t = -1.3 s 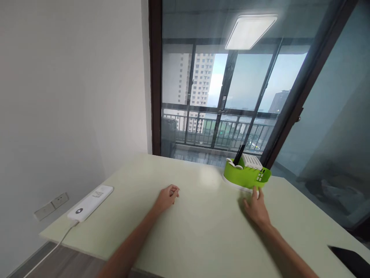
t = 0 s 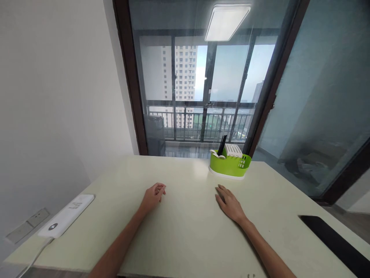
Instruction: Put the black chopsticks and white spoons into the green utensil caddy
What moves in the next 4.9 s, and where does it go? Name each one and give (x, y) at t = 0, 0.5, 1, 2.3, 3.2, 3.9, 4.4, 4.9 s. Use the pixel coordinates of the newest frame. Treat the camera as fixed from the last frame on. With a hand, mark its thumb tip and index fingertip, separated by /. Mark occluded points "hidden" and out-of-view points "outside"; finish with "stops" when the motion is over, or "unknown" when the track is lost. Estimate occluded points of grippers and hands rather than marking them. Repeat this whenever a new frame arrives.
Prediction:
green utensil caddy: (229, 163) (229, 163) (229, 163) (228, 164) (209, 172) (201, 177) stops
bunch of black chopsticks: (221, 147) (221, 147) (221, 147) (221, 147) (221, 147) (221, 147) (184, 158) (166, 150)
left hand: (165, 187)/(165, 188) (164, 187)/(165, 188) (165, 187)/(165, 188) (167, 188)/(167, 190) (165, 187)/(165, 189) (193, 152)/(187, 149) (186, 147)/(187, 151) (154, 134)/(155, 135)
right hand: (218, 196)/(216, 188) (217, 195)/(215, 189) (224, 192)/(223, 183) (234, 182)/(238, 167) (218, 200)/(218, 178) (211, 215)/(209, 195) (210, 214)/(206, 198) (210, 213)/(206, 200)

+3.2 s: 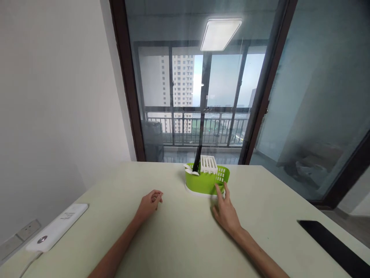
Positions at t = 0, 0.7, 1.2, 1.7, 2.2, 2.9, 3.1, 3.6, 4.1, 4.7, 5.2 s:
green utensil caddy: (206, 178) (199, 184) stops
bunch of black chopsticks: (197, 161) (197, 161) (193, 161) (168, 155) (122, 196) (118, 209) (116, 213) (119, 219) stops
left hand: (162, 194)/(162, 196) (190, 158)/(185, 154) (183, 153)/(185, 157) (151, 140)/(152, 142) (131, 174)/(127, 173) unknown
right hand: (217, 207)/(216, 184) (210, 223)/(207, 202) (209, 222)/(204, 205) (209, 221)/(204, 207) (208, 223)/(204, 209) (210, 224)/(206, 212) (209, 224)/(206, 212) (210, 224)/(206, 212) (210, 224)/(206, 212) stops

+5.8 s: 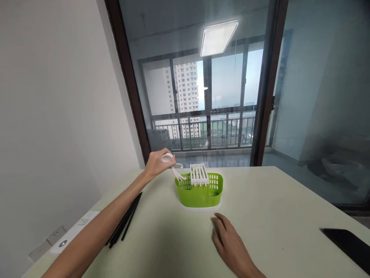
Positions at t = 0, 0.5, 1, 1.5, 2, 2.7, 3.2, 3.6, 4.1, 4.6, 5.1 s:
green utensil caddy: (199, 189) (199, 189) (199, 189) (199, 189) (199, 189) (199, 189) (199, 189) (199, 189) (200, 190) (164, 175) (154, 175)
bunch of white spoons: (173, 166) (146, 200) (146, 209) (148, 209) (151, 213) (156, 219) (154, 216) (153, 213) stops
left hand: (173, 157)/(171, 157) (150, 187)/(145, 190) (152, 201)/(146, 204) (154, 204)/(149, 205) unknown

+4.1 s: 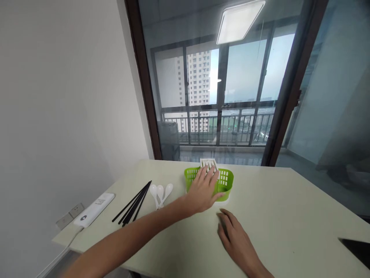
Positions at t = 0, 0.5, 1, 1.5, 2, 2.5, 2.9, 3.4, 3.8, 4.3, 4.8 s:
green utensil caddy: (209, 183) (172, 165) (163, 164) stops
left hand: (224, 192)/(219, 171) (171, 162)/(170, 152) (167, 180)/(167, 173) (152, 221)/(147, 235) (150, 219)/(146, 233) (149, 217)/(145, 230) (142, 217)/(139, 228) (142, 217)/(139, 227) (143, 218)/(140, 227) (142, 216)/(139, 222) (140, 203)/(127, 192)
right hand: (221, 225)/(218, 215) (221, 225)/(217, 215) (221, 226)/(217, 215) (226, 247)/(221, 225) (229, 247)/(224, 227) (227, 244)/(223, 227) (225, 241)/(222, 225) stops

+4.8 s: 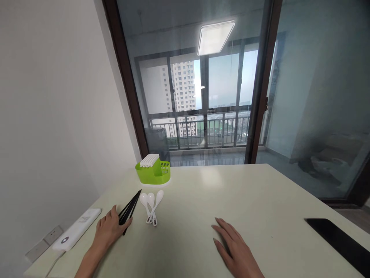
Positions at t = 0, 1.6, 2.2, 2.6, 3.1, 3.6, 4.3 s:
bunch of black chopsticks: (127, 212) (127, 202) (192, 196) (196, 198) (196, 211) (198, 218) (197, 216)
left hand: (130, 217)/(116, 207) (134, 200)/(129, 211) (204, 202)/(203, 203) (207, 208)/(206, 206) (203, 217)/(203, 224) (160, 204)/(151, 204) (146, 210)/(148, 212)
right hand: (217, 241)/(212, 227) (214, 241)/(210, 227) (188, 192)/(189, 181) unknown

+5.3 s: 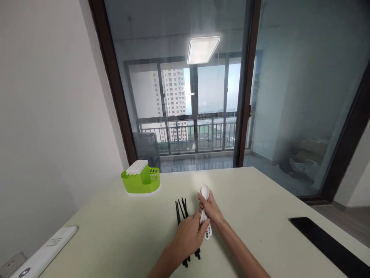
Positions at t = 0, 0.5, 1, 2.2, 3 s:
green utensil caddy: (141, 179) (141, 179) (141, 180) (176, 176) (192, 178)
bunch of white spoons: (205, 209) (207, 218) (208, 223) stops
left hand: (205, 220)/(205, 222) (155, 211)/(153, 218) (139, 179)/(136, 174) (181, 171)/(179, 165) (195, 178)/(196, 169)
right hand: (198, 193)/(201, 195) (201, 203)/(202, 196) (202, 211)/(198, 199) (200, 213)/(197, 199) (197, 210)/(198, 199)

